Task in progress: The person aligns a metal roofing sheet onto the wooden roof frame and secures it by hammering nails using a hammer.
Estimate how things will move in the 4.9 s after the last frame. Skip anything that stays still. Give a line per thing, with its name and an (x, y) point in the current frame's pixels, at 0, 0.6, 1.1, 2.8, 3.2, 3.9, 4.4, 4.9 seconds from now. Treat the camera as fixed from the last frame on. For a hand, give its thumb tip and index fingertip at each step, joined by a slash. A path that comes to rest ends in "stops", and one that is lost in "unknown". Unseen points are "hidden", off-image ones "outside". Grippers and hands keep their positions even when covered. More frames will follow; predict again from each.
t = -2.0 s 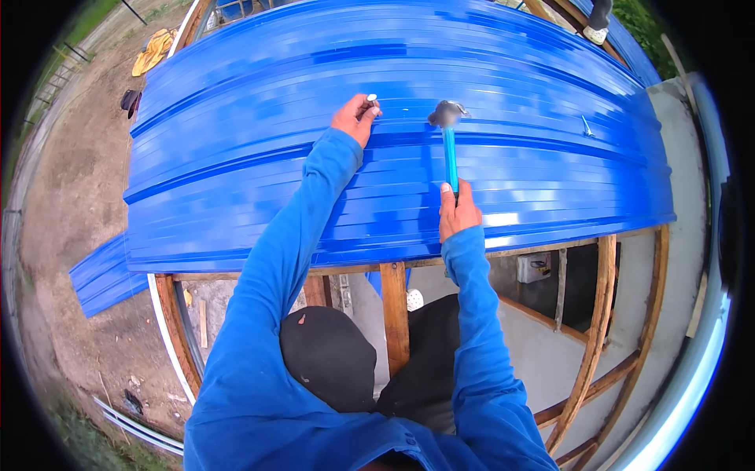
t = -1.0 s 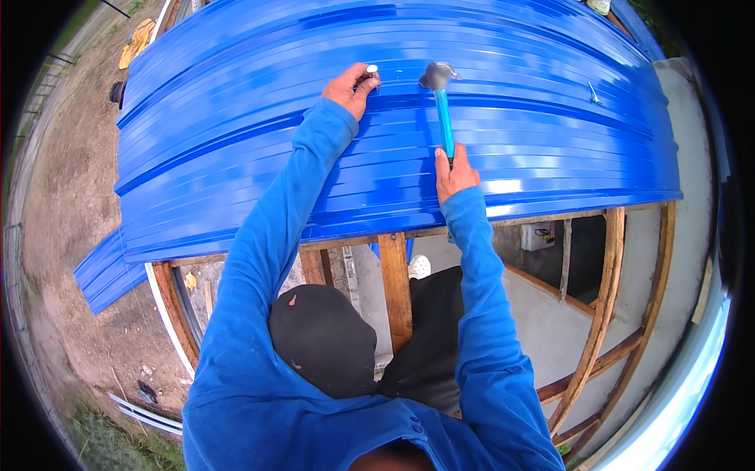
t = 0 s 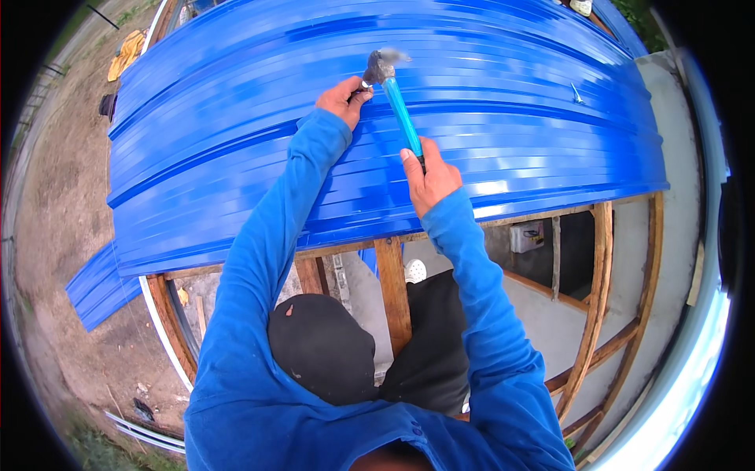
claw hammer with turquoise handle: (396, 100) (390, 100) (389, 101) (390, 111) (386, 113) (409, 95) (378, 112) (393, 90)
left hand: (364, 95)/(364, 88) (364, 96)/(362, 88) (364, 95)/(361, 88) (356, 99)/(358, 83) (339, 96)/(345, 79) (338, 89)/(345, 73) (328, 94)/(336, 80) (333, 93)/(343, 80)
right hand: (407, 153)/(415, 145) (400, 154)/(410, 146) (397, 157)/(407, 149) (398, 163)/(409, 160) (400, 167)/(412, 159) (406, 152)/(418, 146) (394, 158)/(408, 157) (401, 145)/(419, 147)

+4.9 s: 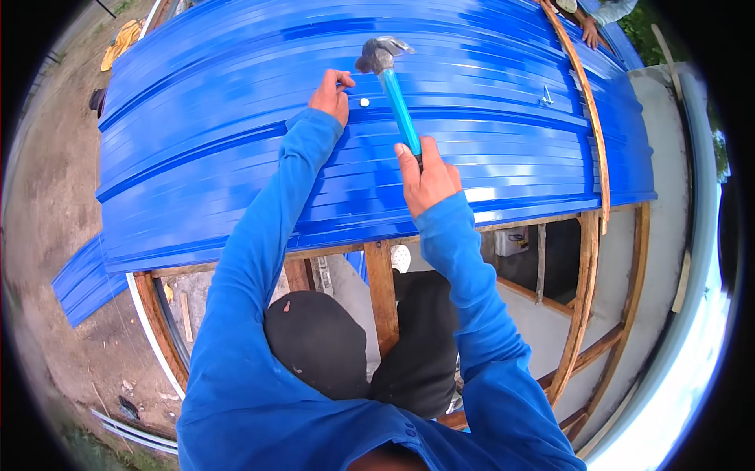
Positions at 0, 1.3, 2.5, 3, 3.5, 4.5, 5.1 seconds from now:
claw hammer with turquoise handle: (395, 94) (420, 160) (413, 153) (434, 168) (433, 174) (418, 76) outside
roofing nail with white cap: (546, 93) (546, 93) (524, 92) outside outside stops
left hand: (333, 93)/(343, 80) (338, 86)/(351, 73) (518, 94)/(527, 91) outside (345, 8)/(347, 3) stops
right hand: (400, 150)/(418, 152) (437, 191)/(454, 177) (450, 204)/(460, 186) (449, 195)/(461, 178) (447, 201)/(460, 183) (413, 118)/(421, 120) (373, 34)/(389, 37)

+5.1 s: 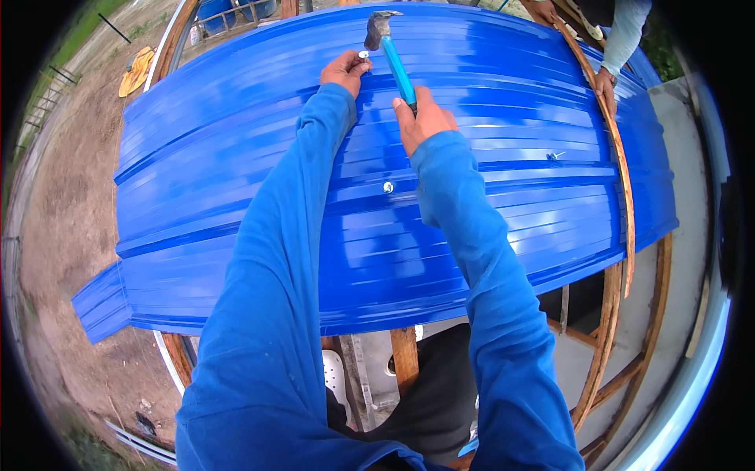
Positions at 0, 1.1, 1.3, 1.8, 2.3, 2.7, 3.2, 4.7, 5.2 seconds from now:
claw hammer with turquoise handle: (394, 61) (388, 70) (385, 76) (397, 56) (396, 49) (395, 48) (394, 60) (394, 52) (380, 86)
left hand: (365, 65)/(366, 60) (368, 72)/(364, 63) (368, 70)/(363, 61) (371, 83)/(366, 64) (358, 88)/(347, 66) (353, 88)/(342, 66) (365, 86)/(353, 64) (355, 86)/(344, 64) (360, 91)/(350, 71)
right hand: (397, 107)/(414, 106) (397, 117)/(409, 117) (395, 115)/(411, 115) (398, 109)/(410, 111) (397, 99)/(410, 100) (394, 90)/(406, 91) (402, 106)/(419, 106) (393, 96)/(409, 103) (391, 113)/(410, 116)

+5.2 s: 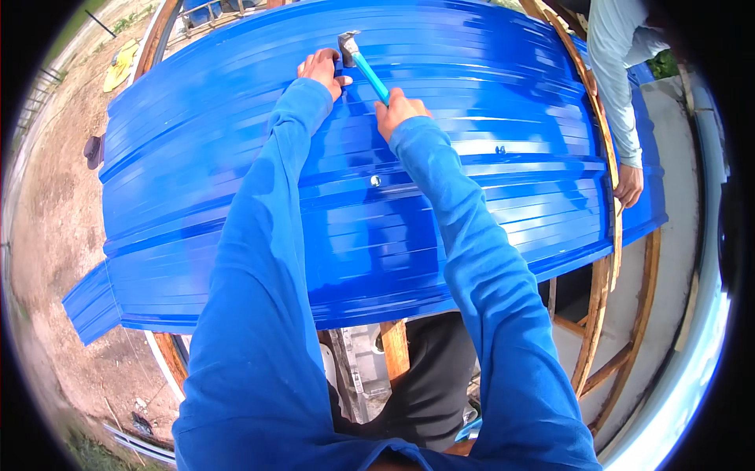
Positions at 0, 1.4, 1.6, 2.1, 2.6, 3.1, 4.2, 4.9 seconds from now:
claw hammer with turquoise handle: (368, 73) (433, 230) (432, 230) (421, 224) (417, 222) (425, 224) (430, 230) (599, 293)
left hand: (346, 77)/(337, 56) (357, 142)/(361, 113) (352, 178)/(352, 149) (441, 289)/(444, 263) (442, 237)/(454, 239) (438, 237)/(455, 242) (437, 295)/(446, 277) (413, 252)/(425, 224)
right hand: (379, 101)/(398, 104) (444, 248)/(458, 239) (439, 244)/(455, 237) (432, 238)/(446, 230) (432, 252)/(444, 245) (442, 245)/(460, 239) (431, 241)/(444, 233) (588, 301)/(596, 301)

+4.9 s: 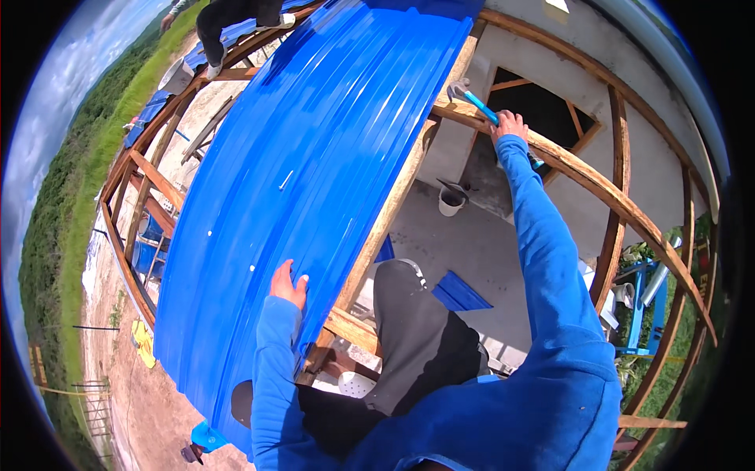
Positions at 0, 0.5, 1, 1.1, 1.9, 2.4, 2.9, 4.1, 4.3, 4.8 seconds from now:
claw hammer with turquoise handle: (485, 111) (496, 114) (505, 119) (503, 118) (503, 120) (475, 87) (357, 51) (362, 64) (366, 65) (399, 90)
roofing nail with white cap: (285, 180) (285, 180) (288, 180) (292, 151) (341, 69) (347, 67) stops
left hand: (301, 277)/(289, 260) (288, 207)/(277, 196) (285, 183)/(289, 177) (296, 158)/(300, 155) (349, 72)/(348, 70) (352, 73)/(349, 70) (354, 71)/(352, 69) (357, 74)/(354, 73) (355, 75)/(352, 74) (354, 77)/(347, 74)
right hand: (488, 127)/(495, 116) (500, 131)/(504, 118) (510, 134)/(513, 121) (511, 136)/(514, 123) (509, 136)/(510, 123) (474, 105)/(477, 103) (366, 74)/(368, 52) (371, 89)/(374, 70) (374, 92)/(378, 73) (396, 106)/(406, 97)

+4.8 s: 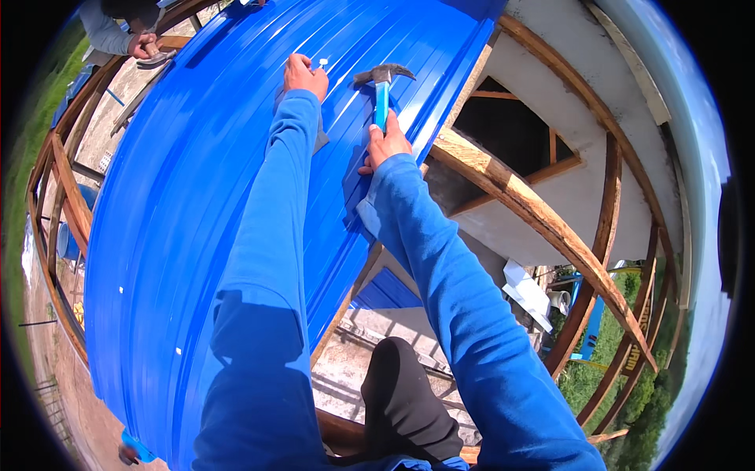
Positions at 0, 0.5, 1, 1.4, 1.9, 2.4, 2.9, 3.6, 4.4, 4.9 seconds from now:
claw hammer with turquoise handle: (382, 104) (378, 99) (366, 41) (348, 31) (358, 28) (357, 25) (341, 41) (332, 70) (335, 173) (344, 149)
left hand: (316, 68)/(306, 62) (290, 113)/(274, 96) (295, 117)/(280, 102) (290, 118)/(277, 104) (293, 115)/(279, 103) (298, 115)/(283, 101) (298, 114)/(284, 100) (303, 114)/(289, 97) (297, 116)/(291, 102) (232, 252)/(225, 221)
right hand: (373, 130)/(387, 115) (366, 127)/(388, 113) (351, 81)/(387, 35) (336, 72)/(362, 24) (339, 71)/(371, 26) (340, 81)/(364, 42) (346, 88)/(360, 47) (343, 104)/(351, 70) (358, 209)/(349, 170) (368, 178)/(352, 144)

